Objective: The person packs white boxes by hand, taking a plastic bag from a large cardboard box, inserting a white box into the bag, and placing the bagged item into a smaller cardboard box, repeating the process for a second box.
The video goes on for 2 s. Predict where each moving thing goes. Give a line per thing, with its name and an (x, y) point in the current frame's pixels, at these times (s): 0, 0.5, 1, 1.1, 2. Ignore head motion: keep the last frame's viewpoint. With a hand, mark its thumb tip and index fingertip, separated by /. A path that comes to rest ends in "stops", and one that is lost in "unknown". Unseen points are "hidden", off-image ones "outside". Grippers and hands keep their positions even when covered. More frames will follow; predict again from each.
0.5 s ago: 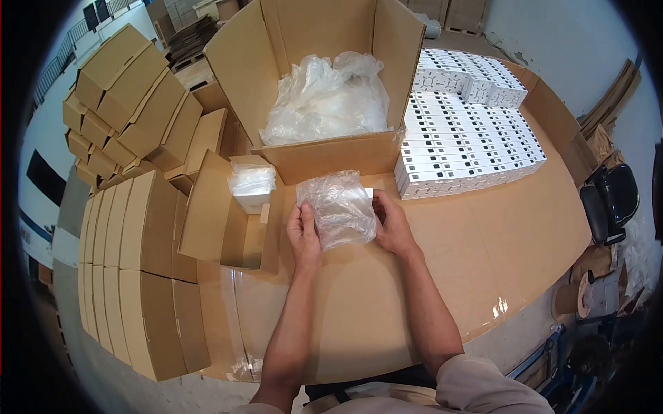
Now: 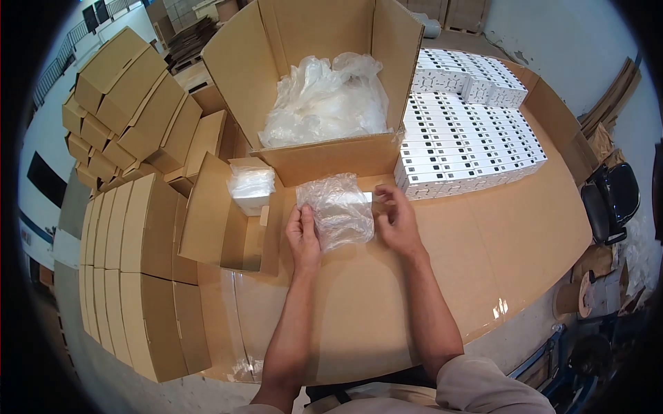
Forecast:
clear plastic bag: (336, 211) (342, 214) (340, 207) (338, 210) (350, 234)
left hand: (304, 205)/(312, 220) (310, 207)/(322, 217) (319, 210)/(326, 212) stops
right hand: (376, 208)/(379, 194) (361, 238)/(370, 247) (363, 232)/(380, 248) (364, 234)/(376, 246) (376, 201)/(376, 208)

